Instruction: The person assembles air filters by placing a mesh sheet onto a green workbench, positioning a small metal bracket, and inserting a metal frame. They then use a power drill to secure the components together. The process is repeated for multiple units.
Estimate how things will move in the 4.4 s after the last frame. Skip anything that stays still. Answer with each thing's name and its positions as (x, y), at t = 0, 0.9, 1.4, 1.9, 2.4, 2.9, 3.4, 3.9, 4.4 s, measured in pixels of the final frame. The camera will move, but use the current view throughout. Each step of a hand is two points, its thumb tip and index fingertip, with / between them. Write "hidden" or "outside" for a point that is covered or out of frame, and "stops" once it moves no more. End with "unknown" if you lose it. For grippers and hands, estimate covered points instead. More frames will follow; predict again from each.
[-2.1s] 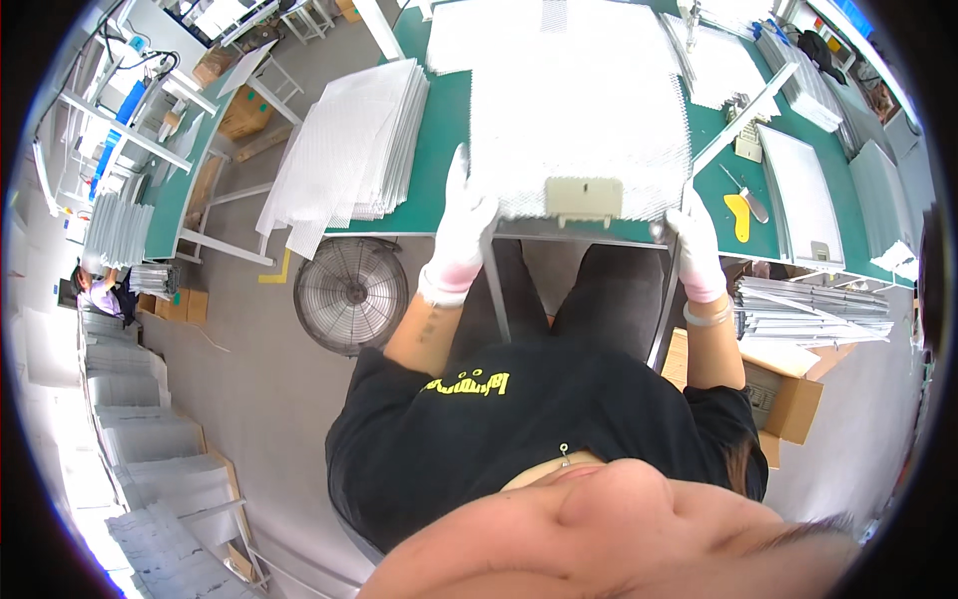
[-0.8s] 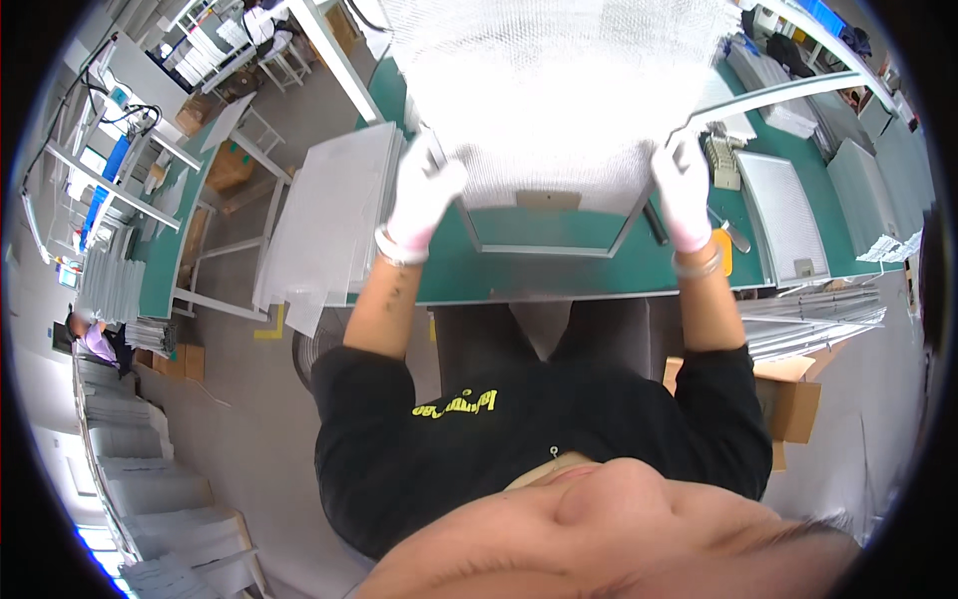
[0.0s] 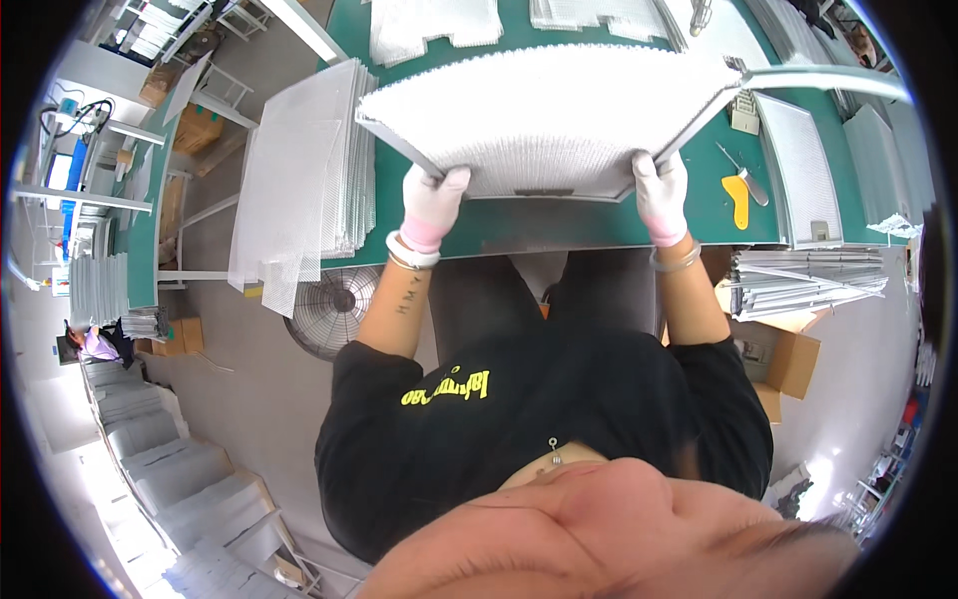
layered mesh panel with latch: (546, 135) (544, 129) (581, 282) (576, 264) (555, 200) (562, 280) (565, 294) (565, 294) (553, 157)
metal filter frame: (546, 142) (544, 134) (581, 282) (576, 264) (555, 200) (562, 280) (565, 294) (565, 294) (554, 161)
left hand: (465, 170)/(460, 144) (402, 100)/(390, 79) (503, 285)/(529, 253) (472, 284)/(494, 251) (471, 240)/(453, 214) (499, 282)/(513, 251) (509, 200)/(511, 197) (507, 206)/(517, 200) (446, 159)/(438, 146)
right hand: (634, 152)/(632, 127) (704, 74)/(700, 47) (719, 364)/(727, 311) (745, 286)/(723, 270) (735, 204)/(721, 215) (710, 328)/(699, 290) (703, 349)/(693, 314) (701, 346)/(693, 314) (696, 128)/(703, 101)

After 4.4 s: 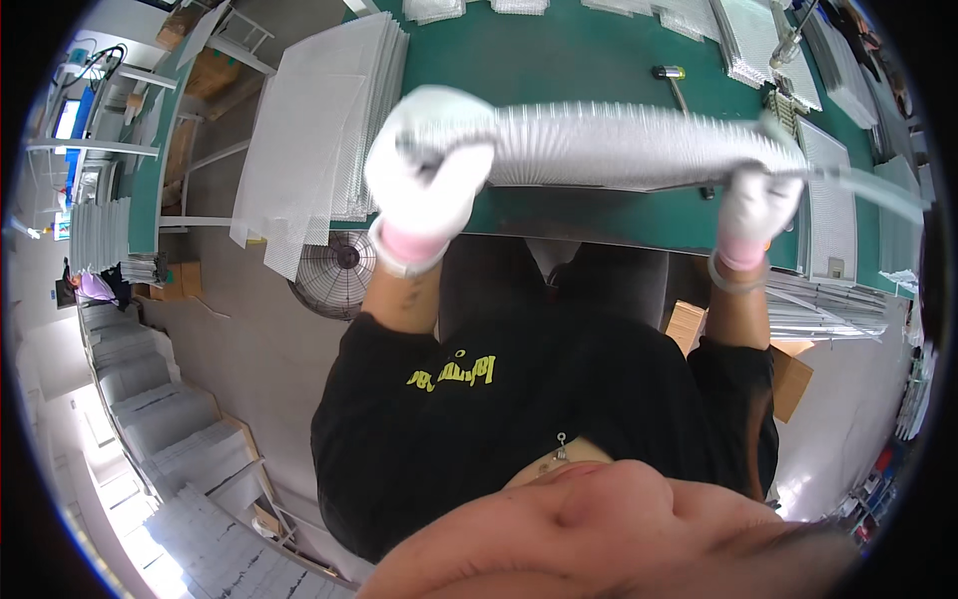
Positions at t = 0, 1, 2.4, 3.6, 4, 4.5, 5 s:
layered mesh panel with latch: (599, 153) (587, 126) (582, 145) (569, 133) (573, 134) (577, 144) (575, 148)
metal filter frame: (599, 157) (587, 129) (582, 141) (569, 128) (573, 129) (576, 140) (575, 144)
left hand: (483, 138)/(477, 123) (464, 90)/(462, 95) (464, 77)/(398, 45) (438, 59)/(430, 22) (446, 61)/(429, 35) (444, 76)/(425, 50) (454, 73)/(437, 42)
right hand: (746, 150)/(757, 123) (744, 97)/(810, 80) (662, 105)/(615, 59) (657, 87)/(586, 42) (657, 91)/(587, 46) (530, 83)/(471, 34) (548, 75)/(505, 15)

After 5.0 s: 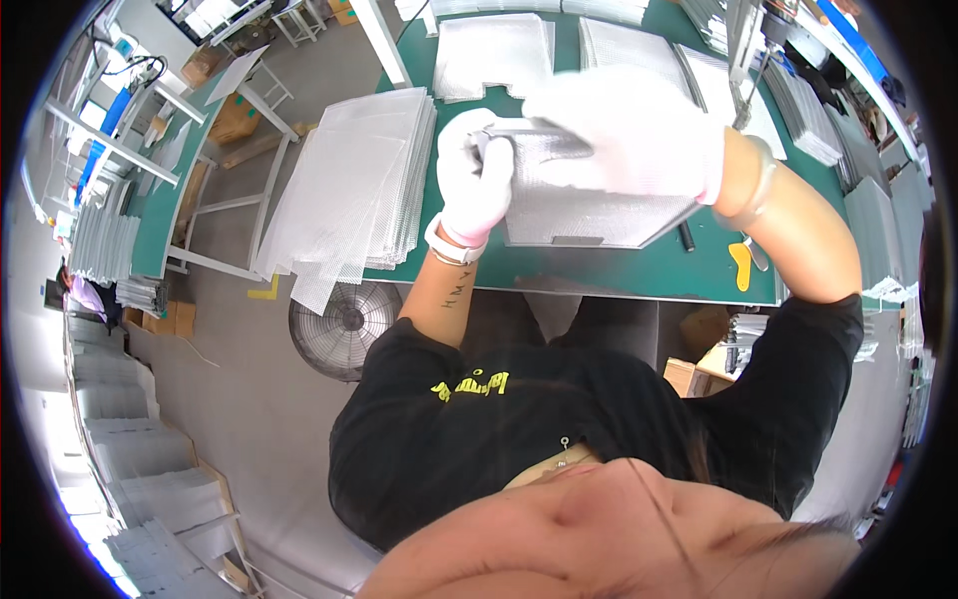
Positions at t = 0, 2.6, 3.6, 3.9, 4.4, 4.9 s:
layered mesh panel with latch: (584, 198) (545, 144) (534, 148) (531, 150) (529, 194) (548, 265)
metal filter frame: (584, 195) (545, 144) (534, 148) (531, 150) (529, 194) (548, 265)
power drill with screw feeder: (760, 37) (708, 80) (654, 101) (662, 114) (734, 144) (719, 131)
left hand: (491, 141)/(482, 115) (659, 162)/(657, 148) (662, 176)/(650, 170) (657, 174)/(642, 165) (585, 268)/(574, 254) (507, 235)/(487, 192)
right hand: (568, 141)/(541, 97) outside (718, 59)/(692, 73) (729, 60)/(704, 66) outside (779, 17)/(748, 3)

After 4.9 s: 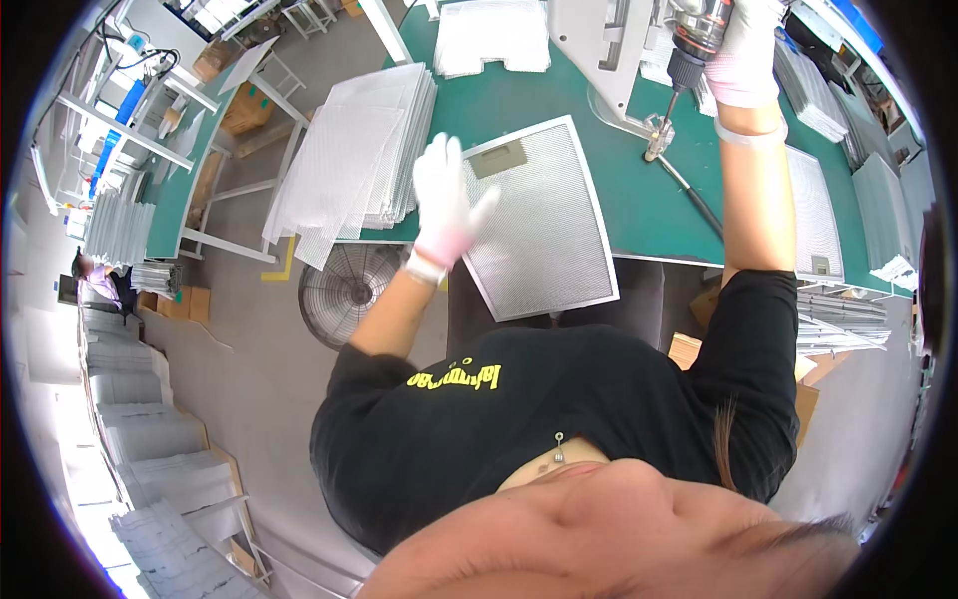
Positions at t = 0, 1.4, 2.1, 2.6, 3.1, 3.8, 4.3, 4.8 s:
layered mesh panel with latch: (539, 222) (619, 276) (580, 228) (580, 228) (631, 281) (626, 301) (637, 309) (634, 310)
metal filter frame: (539, 222) (619, 270) (580, 228) (580, 228) (631, 273) (626, 293) (637, 301) (634, 302)
power drill with screw feeder: (659, 45) (630, 110) (643, 81) (648, 85) (661, 97) (658, 117) (669, 123) (642, 122)
left hand: (499, 195)/(477, 154) (605, 268)/(610, 234) (565, 46)/outside (563, 95)/(559, 62) (613, 260)/(603, 245) (615, 268)/(619, 245) (621, 278)/(632, 251) (618, 273)/(627, 241)
right hand: outside (740, 49)/outside (695, 55)/(661, 55) (715, 28)/(694, 29) (772, 1)/outside (769, 47)/(725, 29) (738, 128)/(697, 95) (735, 76)/(695, 52)

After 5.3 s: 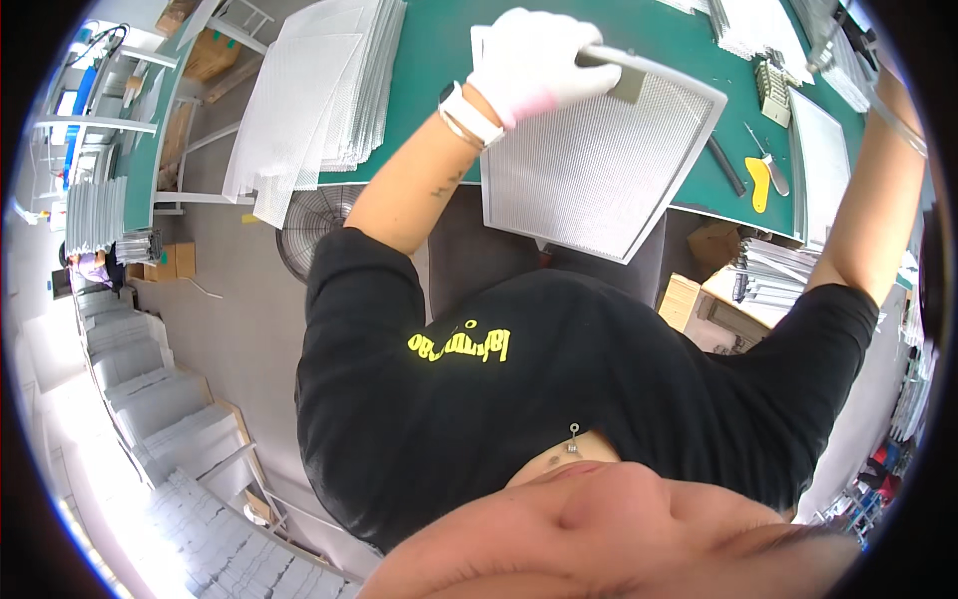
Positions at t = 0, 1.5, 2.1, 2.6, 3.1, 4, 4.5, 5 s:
layered mesh panel with latch: (587, 157) (821, 166) stops
metal filter frame: (587, 157) (821, 166) stops
notched mesh sheet: (307, 105) (230, 72) (510, 88) (525, 82) (521, 80) (521, 80) (524, 92) (523, 88)
notched mesh sheet: hidden outside outside outside outside (517, 57) (521, 80) (521, 82)
left hand: (611, 77)/(587, 60) (183, 173)/(176, 157) (553, 194)/(527, 155) (517, 144)/(502, 98) (516, 139)/(500, 95) (475, 129)/(437, 95) (477, 129)/(443, 100) (479, 122)/(443, 94)

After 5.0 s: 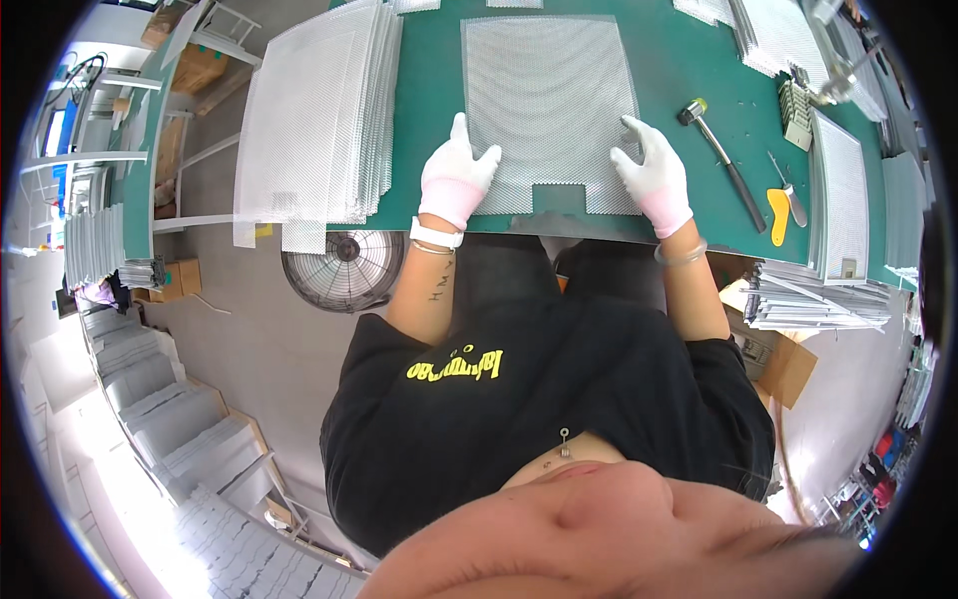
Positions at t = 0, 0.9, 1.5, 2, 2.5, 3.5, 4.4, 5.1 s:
left hand: (497, 151)/(457, 118) (500, 156)/(458, 119) (503, 164)/(493, 122) (494, 172)/(454, 120) (491, 182)/(458, 132) (526, 186)/(509, 133) (579, 129)/(572, 73) outside
right hand: (617, 152)/(627, 118) (613, 163)/(624, 131) outside outside outside outside outside outside

